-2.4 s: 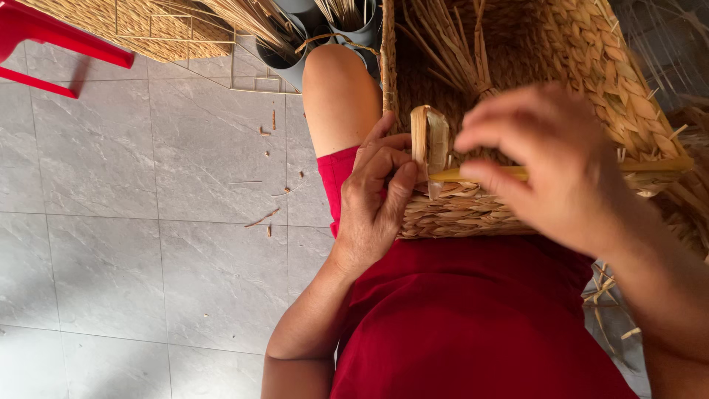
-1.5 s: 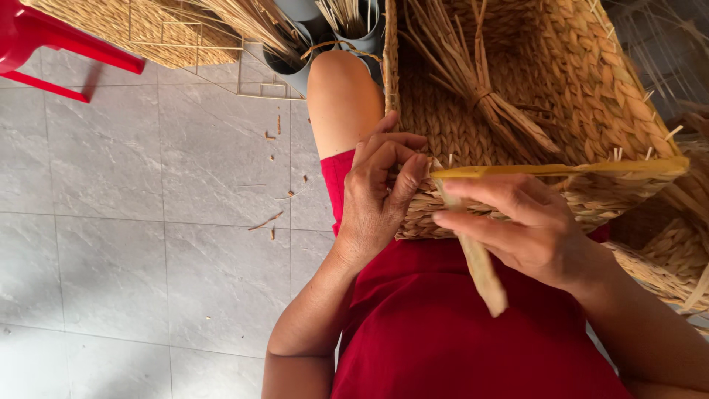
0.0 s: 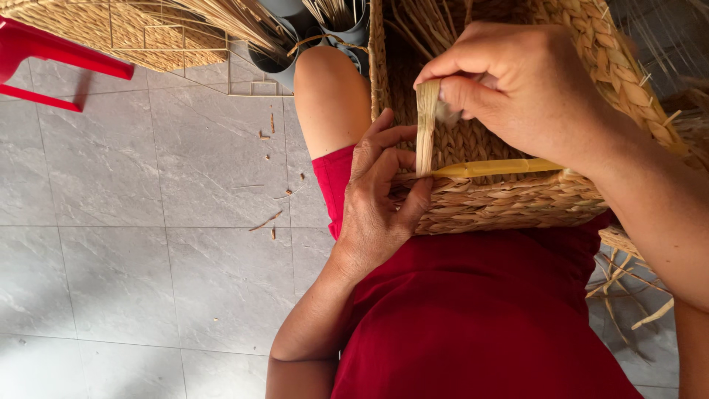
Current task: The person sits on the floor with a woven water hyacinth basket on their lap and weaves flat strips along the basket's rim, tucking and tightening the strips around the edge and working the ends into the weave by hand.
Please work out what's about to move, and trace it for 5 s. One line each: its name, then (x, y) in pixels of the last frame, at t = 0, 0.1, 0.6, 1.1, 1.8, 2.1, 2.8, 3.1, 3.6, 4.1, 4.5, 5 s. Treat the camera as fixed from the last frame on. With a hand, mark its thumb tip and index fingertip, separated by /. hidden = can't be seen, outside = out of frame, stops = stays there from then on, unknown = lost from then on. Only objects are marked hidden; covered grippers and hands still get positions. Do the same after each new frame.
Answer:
short flat water hyacinth strip: (427, 111) (423, 111) (418, 124) (426, 149) (475, 232) (480, 237) (453, 254) (431, 93) (434, 120) (435, 130) (431, 129) (432, 136)
left hand: (429, 183)/(420, 170) (427, 186)/(423, 171) (430, 183)/(412, 161) (429, 168)/(419, 169) (425, 166)/(411, 162) (421, 164)/(409, 159) (441, 203)/(446, 172) (438, 166)/(430, 164) (436, 162)/(430, 163) (437, 185)/(424, 160) (434, 185)/(421, 168) (433, 187)/(423, 167)
right hand: (436, 84)/(426, 77) (432, 86)/(417, 80) (421, 116)/(410, 111) (444, 141)/(438, 114) (516, 258)/(505, 241) (458, 227)/(451, 215) (422, 244)/(414, 219) (434, 61)/(417, 18) (451, 120)/(449, 106) (447, 121)/(443, 119) (442, 121)/(437, 114) (445, 133)/(444, 124)

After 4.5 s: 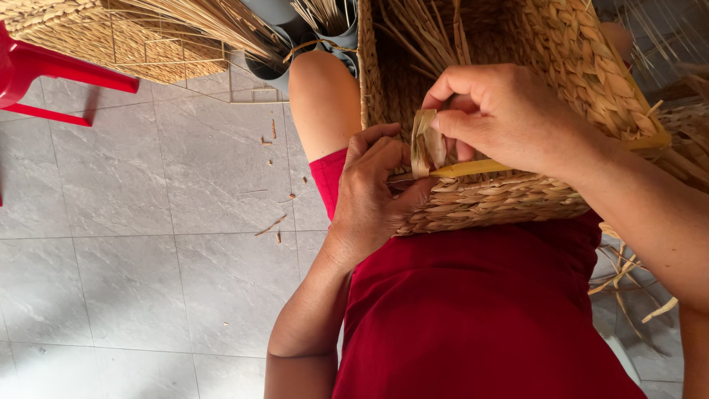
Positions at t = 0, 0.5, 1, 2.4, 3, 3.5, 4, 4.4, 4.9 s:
short flat water hyacinth strip: (423, 127) (424, 135) (421, 135) (456, 204) (498, 192) (498, 202) (447, 117) (440, 145) (431, 148)
left hand: (428, 183)/(415, 167) (428, 185)/(417, 165) (426, 188)/(421, 162) (426, 161)/(424, 158) (431, 171)/(430, 153) (427, 183)/(448, 165) (440, 179)/(431, 162) (433, 183)/(426, 166) (435, 179)/(414, 156)
right hand: (433, 119)/(428, 113) (436, 131)/(435, 122) (437, 138)/(443, 128) (458, 227)/(478, 227) (502, 209)/(504, 201) (468, 193)/(463, 178) (449, 107)/(434, 92) (447, 137)/(429, 126) (439, 141)/(425, 131)

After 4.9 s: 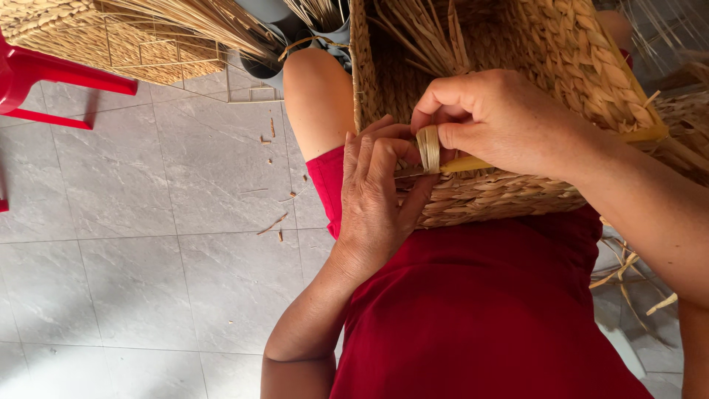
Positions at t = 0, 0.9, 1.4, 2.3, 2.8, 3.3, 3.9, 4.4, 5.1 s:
short flat water hyacinth strip: (428, 144) (431, 155) (439, 153) (465, 198) (477, 195) (475, 138) (467, 177) (480, 133) (467, 170)
left hand: (432, 175)/(410, 153) (429, 182)/(413, 156) (430, 166)/(421, 156) (431, 174)/(443, 155) (422, 180)/(441, 165) (443, 171)/(444, 153) (433, 171)/(448, 149) (454, 153)/(452, 153) (440, 174)/(461, 156)
right hand: (435, 137)/(421, 127) (425, 158)/(424, 143) (444, 159)/(454, 151) (480, 216)/(508, 219) (522, 211)/(543, 212) (498, 98)/(506, 99) (479, 186)/(473, 192) (574, 152)/(524, 151) (475, 179)/(473, 175)

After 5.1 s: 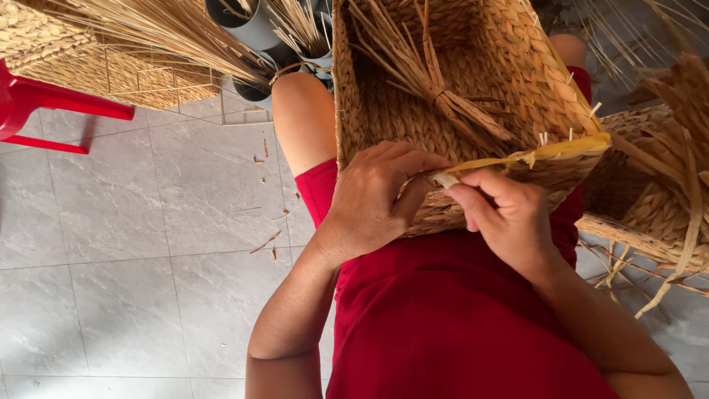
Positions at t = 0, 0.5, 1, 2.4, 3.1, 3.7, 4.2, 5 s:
woven water hyacinth basket: (456, 111) (465, 111) (460, 108) (446, 100) (449, 91) (447, 97) (446, 97) (446, 103)
short flat water hyacinth strip: (448, 181) (469, 178) (463, 172) hidden hidden hidden hidden hidden
long flat water hyacinth strip: hidden hidden hidden outside (439, 3) outside (284, 49) (645, 268)
left hand: (421, 184)/(438, 166) (362, 174)/(369, 158) (415, 189)/(396, 169) (421, 110)/(424, 107) (439, 43)/(434, 41) outside (288, 80)/(289, 72) (425, 230)/(444, 220)
right hand: (456, 189)/(454, 185) (487, 182)/(480, 198) (491, 172)/(479, 189) (424, 200)/(436, 194) (424, 205)/(434, 199) (423, 206)/(433, 198) (428, 197)/(432, 178) outside

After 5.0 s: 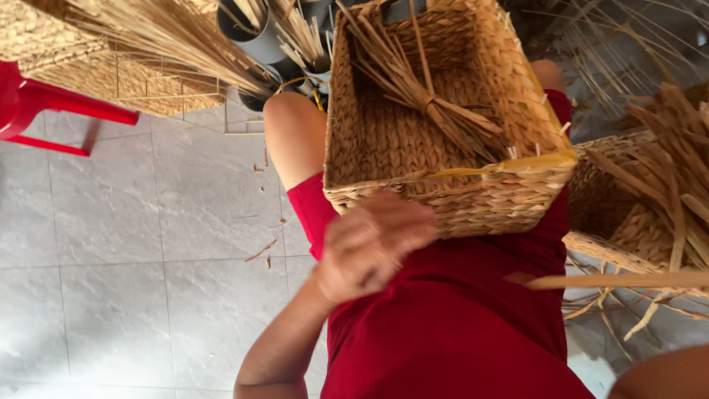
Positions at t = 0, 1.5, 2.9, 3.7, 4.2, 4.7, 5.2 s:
long flat water hyacinth strip: (626, 282) (472, 181) (520, 165) (428, 54) (439, 186) (444, 204) (541, 170)
left hand: (419, 240)/(437, 230) (431, 184)/(433, 175) (450, 166)/(443, 160) (429, 186)/(439, 164) (439, 190)/(426, 186) (427, 193)/(440, 173) (425, 187)/(434, 171)
right hand: outside/(695, 205) (483, 197)/(465, 190) (568, 166)/(531, 167) (464, 55)/(435, 37) (466, 222)/(460, 194) (453, 224)/(447, 222) (594, 194)/(541, 184)

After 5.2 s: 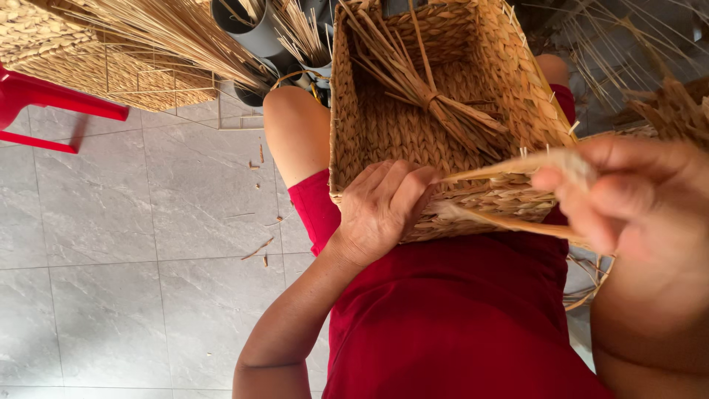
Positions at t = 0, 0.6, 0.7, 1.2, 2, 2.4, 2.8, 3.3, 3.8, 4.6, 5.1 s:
long flat water hyacinth strip: (554, 164) (587, 78) (579, 130) (458, 132) (575, 137) (588, 101) (492, 103) (548, 238) (619, 42) (510, 92) (511, 92)
left hand: (429, 183)/(439, 166) (450, 183)/(447, 172) (454, 179)/(449, 175) (448, 183)/(441, 181) (435, 197)/(449, 179) (451, 183)/(460, 164) (451, 187)/(452, 180) (442, 183)/(450, 170) (455, 189)/(478, 160) (467, 184)/(461, 185) (460, 184)/(455, 188)
right hand: (605, 189)/(549, 178) (696, 110)/(604, 118) (629, 177)/(566, 178) (469, 221)/(467, 189) (646, 174)/(568, 157) (684, 122)/(582, 113) (471, 221)/(469, 190) (575, 249)/(553, 245) (704, 48)/(664, 82) (477, 214)/(482, 185) (461, 206)/(478, 183)

